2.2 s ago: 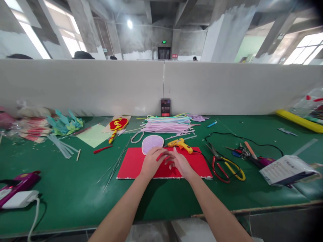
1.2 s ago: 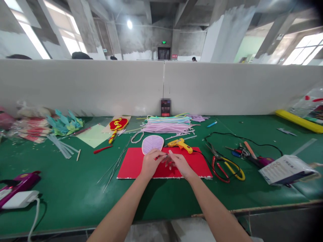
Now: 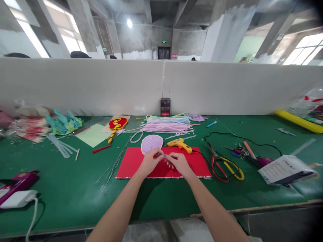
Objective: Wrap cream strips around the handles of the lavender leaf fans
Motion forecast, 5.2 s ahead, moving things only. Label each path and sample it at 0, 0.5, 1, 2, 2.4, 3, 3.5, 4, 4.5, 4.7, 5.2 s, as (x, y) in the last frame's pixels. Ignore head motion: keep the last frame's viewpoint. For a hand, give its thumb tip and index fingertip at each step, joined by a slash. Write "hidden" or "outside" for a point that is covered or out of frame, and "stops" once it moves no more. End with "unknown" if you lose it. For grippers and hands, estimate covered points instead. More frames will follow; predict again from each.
yellow hot glue gun: (180, 144) (180, 144) (180, 144) (180, 144) (180, 144) (180, 144) (180, 142) (203, 136) (194, 142) (193, 139) (203, 136)
small silver-gray ornament: (165, 156) (164, 157) (164, 155) (164, 156) (164, 156) (159, 152) stops
left hand: (163, 156)/(163, 156) (164, 156)/(165, 157) (165, 155)/(165, 156) (165, 156)/(165, 156) (165, 156)/(165, 157) (159, 151)/(160, 151) stops
right hand: (166, 155)/(166, 162) (168, 156)/(169, 164) (168, 154)/(169, 162) (168, 155)/(168, 162) (167, 155)/(168, 162) (173, 151)/(174, 151) (186, 147)/(189, 149) (208, 141)/(211, 143) (200, 148)/(201, 149) (200, 148)/(202, 145) (206, 141)/(209, 144)

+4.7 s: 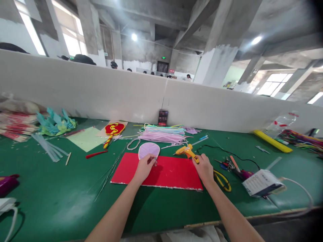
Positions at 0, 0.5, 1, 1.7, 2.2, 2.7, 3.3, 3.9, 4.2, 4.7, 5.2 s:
yellow hot glue gun: (188, 151) (197, 148) (196, 151) stops
small silver-gray ornament: (155, 160) (156, 159) (156, 160) (139, 156) (139, 158) (142, 158) (142, 157) (148, 157) (156, 160) (157, 160) (157, 164)
left hand: (155, 160)/(156, 160) (155, 159)/(157, 159) (155, 159)/(157, 159) (138, 156)/(141, 154) (138, 157)/(140, 156) (141, 158)/(143, 157) (141, 157)/(142, 155) (149, 158)/(150, 157) (154, 161)/(156, 161) (156, 159)/(158, 160) (157, 165)/(156, 165)
right hand: (194, 159)/(196, 156) (200, 153)/(202, 156) (197, 152)/(198, 153) (174, 163)/(180, 157) (174, 160)/(178, 154) (176, 161)/(179, 155) (174, 156)/(173, 154) (165, 157)/(164, 156) (161, 160)/(159, 160) (160, 160)/(161, 161) (160, 164)/(160, 164)

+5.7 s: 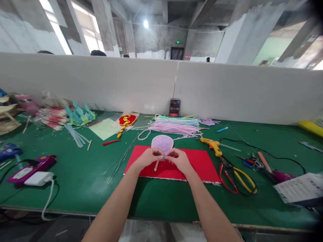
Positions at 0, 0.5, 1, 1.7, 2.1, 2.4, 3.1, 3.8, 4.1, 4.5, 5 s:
small silver-gray ornament: (164, 157) (165, 155) (165, 153) (166, 152) (166, 152) (166, 151) (167, 154) (167, 153) (166, 153) (166, 153) (162, 148)
left hand: (164, 158)/(163, 158) (164, 154)/(165, 156) (165, 153)/(166, 154) (166, 152)/(165, 152) (166, 152)/(165, 151) (166, 151)/(165, 151) (168, 156)/(169, 157) (167, 154)/(169, 156) (166, 154)/(168, 156) (166, 154)/(168, 156) (162, 148)/(163, 150)
right hand: (165, 158)/(167, 157) (167, 156)/(169, 156) (168, 155)/(170, 154) (169, 152)/(171, 152) (169, 152)/(171, 152) (170, 151)/(171, 151) (170, 156)/(170, 152) (170, 154)/(170, 150) (170, 154)/(170, 151) (170, 154)/(170, 151) (172, 151)/(172, 151)

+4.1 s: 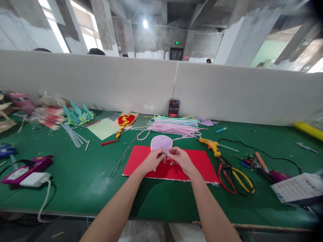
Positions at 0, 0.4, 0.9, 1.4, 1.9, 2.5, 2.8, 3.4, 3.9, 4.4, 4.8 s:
lavender leaf fan with cream rim: (161, 145) (161, 145) (161, 145) (161, 145) (161, 145) (162, 145) (162, 144) (178, 145) (178, 144) (177, 144) (172, 145)
small silver-gray ornament: (166, 153) (165, 153) (162, 149) (162, 147) (150, 145) (155, 145) (150, 148) (141, 155) (130, 162) (140, 155) (147, 150)
left hand: (166, 155)/(167, 157) (166, 154)/(167, 156) (162, 148)/(162, 150) (160, 148)/(161, 145) (148, 146)/(149, 144) (155, 146)/(155, 143) (161, 151)/(163, 149) (160, 148)/(162, 144) (123, 141)/(133, 153) (145, 143)/(143, 144) (163, 152)/(165, 148)
right hand: (169, 155)/(170, 151) (169, 155)/(169, 151) (171, 152)/(172, 151) (173, 149)/(174, 150) (172, 151)/(171, 147) (172, 149)/(171, 147) (172, 149)/(171, 148) (180, 146)/(180, 143) (180, 145)/(181, 142) (180, 145)/(181, 142) (176, 146)/(176, 143)

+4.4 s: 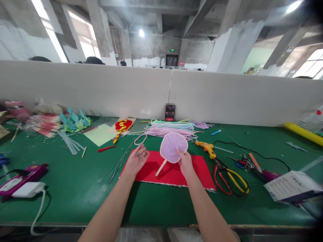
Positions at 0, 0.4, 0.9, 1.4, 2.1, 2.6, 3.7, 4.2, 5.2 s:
lavender leaf fan with cream rim: (174, 147) (169, 149) (157, 138) (156, 138) (149, 148) (161, 161) (158, 175) (152, 148) (150, 150)
small silver-gray ornament: (138, 160) (145, 154) (152, 149) (136, 142) hidden hidden hidden hidden hidden
left hand: (143, 147)/(141, 149) (161, 156)/(162, 152) (153, 148)/(153, 145) (131, 144)/(142, 141) (119, 147)/(128, 139) unknown
right hand: (177, 148)/(178, 145) (173, 150)/(173, 147) (160, 161)/(157, 161) (173, 153)/(169, 156) (170, 156)/(169, 164) (172, 161)/(170, 166) (173, 170)/(170, 174) (171, 158)/(169, 164) (170, 159)/(169, 164)

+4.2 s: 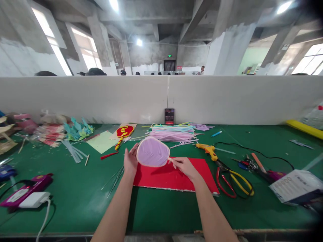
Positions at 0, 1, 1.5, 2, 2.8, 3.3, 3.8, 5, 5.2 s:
lavender leaf fan with cream rim: (153, 153) (151, 155) (151, 161) (157, 171) (149, 176) (148, 165) (157, 163) (151, 173) (164, 140)
right hand: (172, 162)/(171, 168) (171, 163)/(170, 168) (171, 164)/(169, 169) (172, 168)/(171, 174) (175, 173)/(173, 177) (172, 168)/(171, 173) (172, 166)/(171, 170) (173, 172)/(171, 176) (179, 157)/(175, 160)

